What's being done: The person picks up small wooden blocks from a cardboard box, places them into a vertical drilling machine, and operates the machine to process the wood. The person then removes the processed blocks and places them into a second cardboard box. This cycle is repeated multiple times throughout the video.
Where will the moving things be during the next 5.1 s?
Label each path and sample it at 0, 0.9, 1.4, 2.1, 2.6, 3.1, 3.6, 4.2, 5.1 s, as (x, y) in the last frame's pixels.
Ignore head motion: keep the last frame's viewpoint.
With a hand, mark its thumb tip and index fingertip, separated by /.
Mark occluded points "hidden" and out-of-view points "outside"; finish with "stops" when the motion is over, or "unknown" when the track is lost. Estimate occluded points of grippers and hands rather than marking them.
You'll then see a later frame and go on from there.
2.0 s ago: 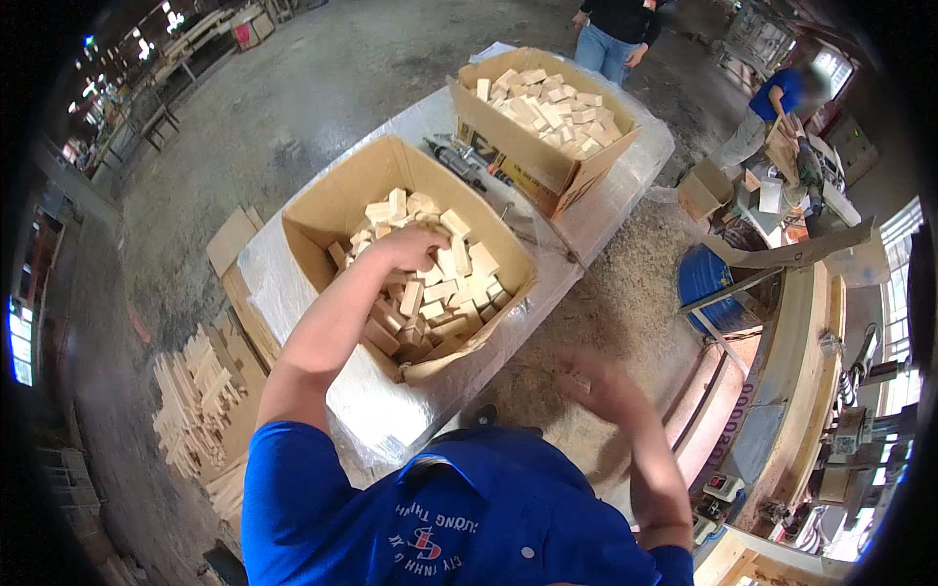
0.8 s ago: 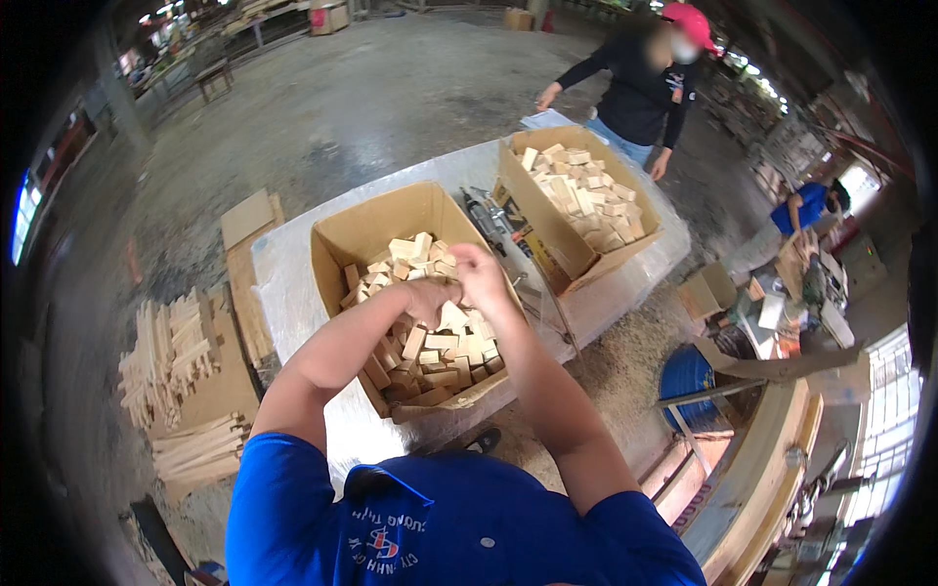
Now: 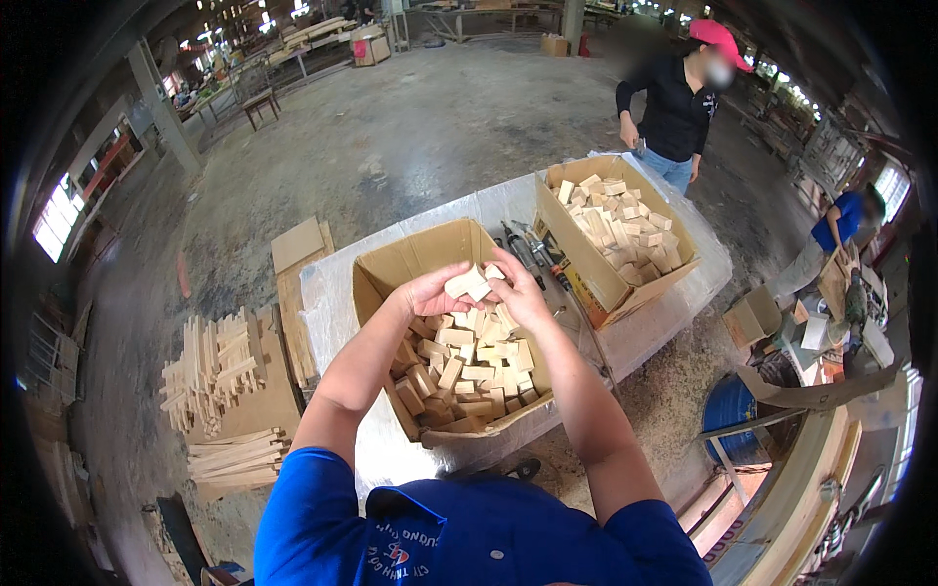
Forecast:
stack of small wooden blocks: (469, 283) (400, 292) (415, 294) (405, 293) (417, 293) (417, 296) (410, 290) (423, 289) (451, 269)
left hand: (469, 263)/(489, 278) (408, 289)/(416, 283) (424, 293)/(430, 286) (415, 290)/(424, 283) (419, 292)/(425, 285) (424, 299)/(430, 289) (409, 292)/(417, 281) (422, 303)/(426, 288) (391, 281)/(408, 274)
right hand: (488, 280)/(490, 250) (467, 346)/(468, 331) (447, 300)/(458, 288) (465, 279)/(453, 272) (441, 303)/(449, 284) (437, 304)/(442, 290) (445, 294)/(445, 283) (446, 290)/(452, 277) (460, 281)/(470, 262)

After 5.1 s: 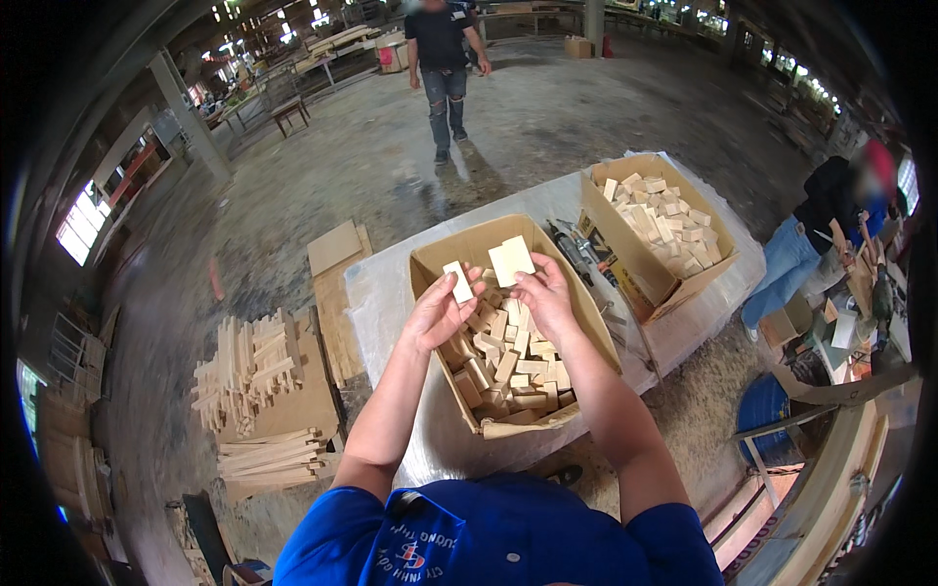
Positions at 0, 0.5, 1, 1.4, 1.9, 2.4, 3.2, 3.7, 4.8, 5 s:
stack of small wooden blocks: (509, 262) (511, 262) (511, 262) (504, 265) (489, 283) (480, 285) (469, 316) (465, 315) (481, 300) (496, 289)
left hand: (450, 274)/(466, 267) (465, 282)/(480, 273) (442, 279)/(463, 264) (468, 276)/(475, 270) (489, 285)/(490, 273) (486, 278)/(479, 272) (447, 264)/(489, 288) (449, 267)/(483, 288) (491, 297)/(482, 279) (495, 299)/(492, 285)
right hand: (517, 274)/(526, 256) (520, 273)/(528, 254) (520, 273)/(528, 254) (513, 278)/(524, 257) (504, 285)/(508, 270) (482, 317)/(504, 274) (487, 344)/(477, 287) (482, 343)/(473, 288) (492, 330)/(496, 278) (499, 319)/(514, 268)

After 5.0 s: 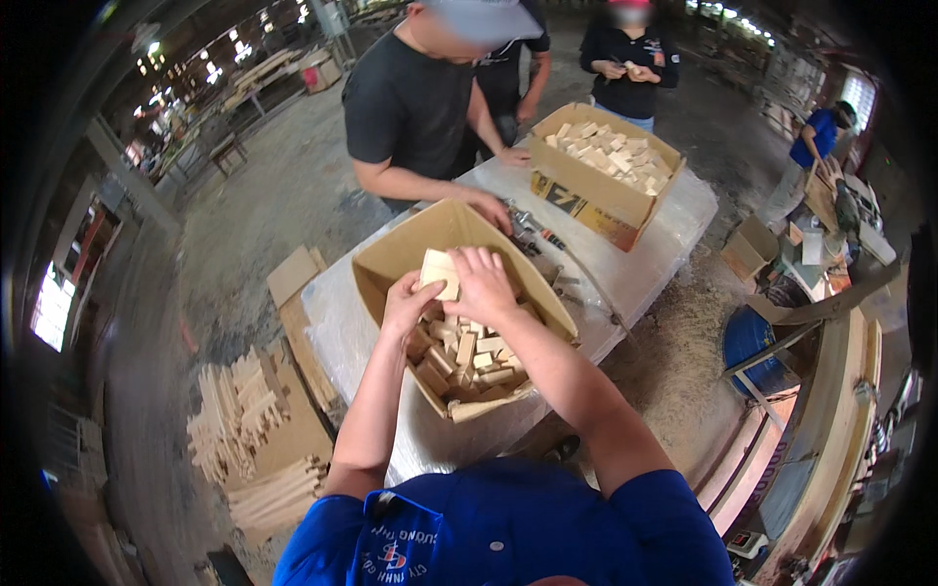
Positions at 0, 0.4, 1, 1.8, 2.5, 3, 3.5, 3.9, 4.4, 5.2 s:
stack of small wooden blocks: (440, 274) (433, 276) (438, 273) (439, 266) (424, 301) (414, 306) (446, 288) (896, 261) hidden hidden
left hand: (440, 284)/(436, 271) (448, 286)/(433, 270) (431, 271)/(438, 268) (447, 280)/(435, 268) (386, 260)/(436, 272) (382, 264)/(419, 277) (412, 233)/(454, 244) (560, 310)/(553, 288) (570, 269)/(548, 260) (568, 276)/(544, 265)
right hand: (448, 302)/(453, 249) (445, 305)/(447, 252) (446, 302)/(453, 247) (446, 298)/(456, 246) (443, 322)/(428, 269) (431, 333)/(416, 289) (471, 327)/(471, 271) unknown

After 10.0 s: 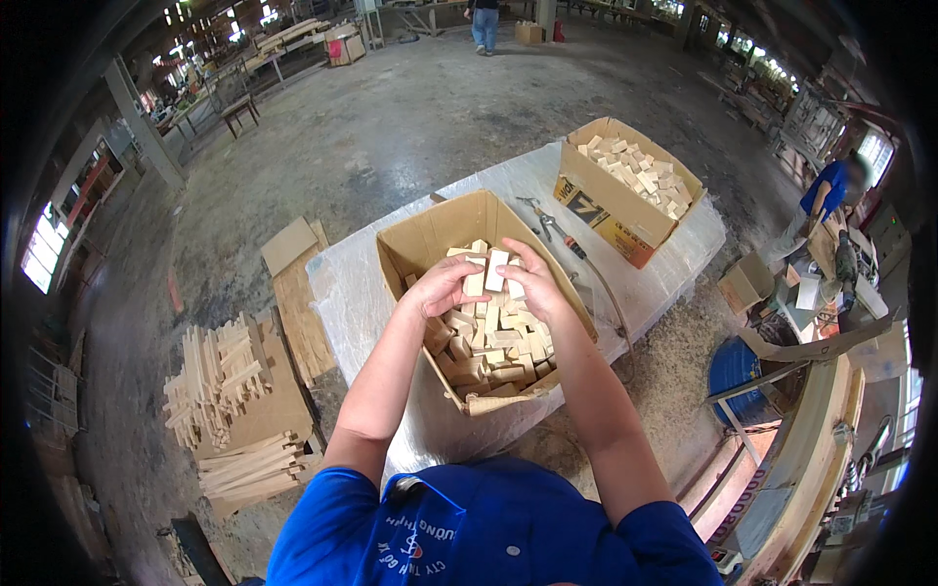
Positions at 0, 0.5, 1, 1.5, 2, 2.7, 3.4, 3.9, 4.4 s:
stack of small wooden blocks: (481, 275) (480, 280) (471, 292) (472, 299) (461, 287) (471, 285) (450, 280) (431, 264) (420, 264)
left hand: (480, 263)/(492, 261) (477, 269)/(488, 265) (479, 287)/(482, 274) (479, 291)/(481, 281) (470, 286)/(468, 271) (472, 286)/(473, 274) (461, 275)/(445, 258) (436, 260)/(420, 250) (419, 257)/(410, 249)
right hand: (500, 267)/(501, 242) (493, 271)/(496, 264) (521, 250)/(491, 253) (502, 291)/(503, 264) (498, 285)/(502, 247) (485, 277)/(493, 260) (484, 280)/(473, 273) (459, 380)/(445, 366) (495, 272)/(491, 268)

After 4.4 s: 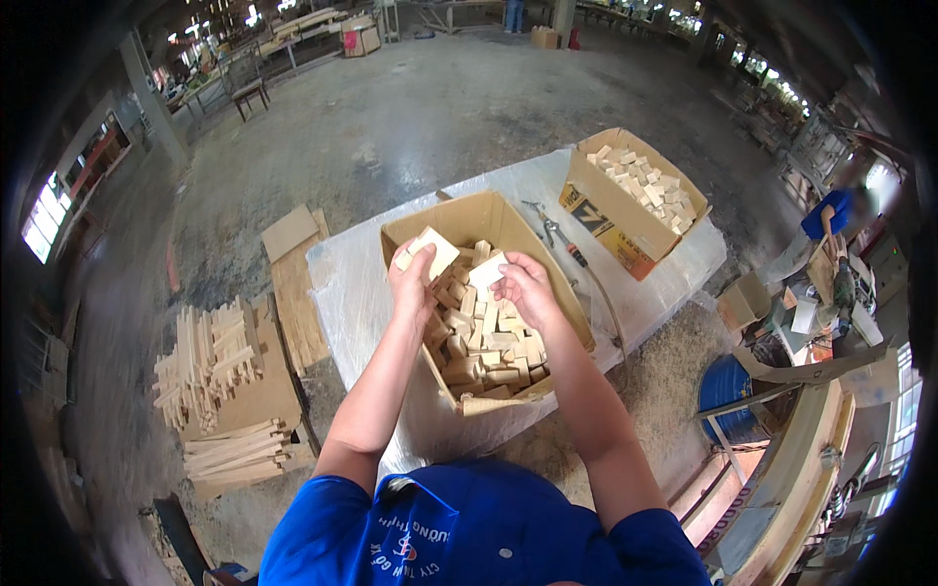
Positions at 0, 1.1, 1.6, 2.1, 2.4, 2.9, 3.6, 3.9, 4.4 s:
stack of small wooden blocks: (428, 253) (439, 257) (447, 264) (458, 272) (454, 269) (459, 273) (467, 268) stops
left hand: (428, 246)/(419, 238) (443, 251)/(433, 242) (453, 258)/(444, 247) (463, 264)/(458, 251) (461, 263)/(454, 250) (466, 267)/(462, 253) stops
right hand: (501, 266)/(496, 262) (510, 261)/(515, 232) (498, 265)/(511, 248) (497, 267)/(505, 250) (508, 265)/(524, 240) (497, 262)/(511, 251) (493, 262)/(502, 254) (492, 264)/(497, 253) (481, 276)/(497, 251)

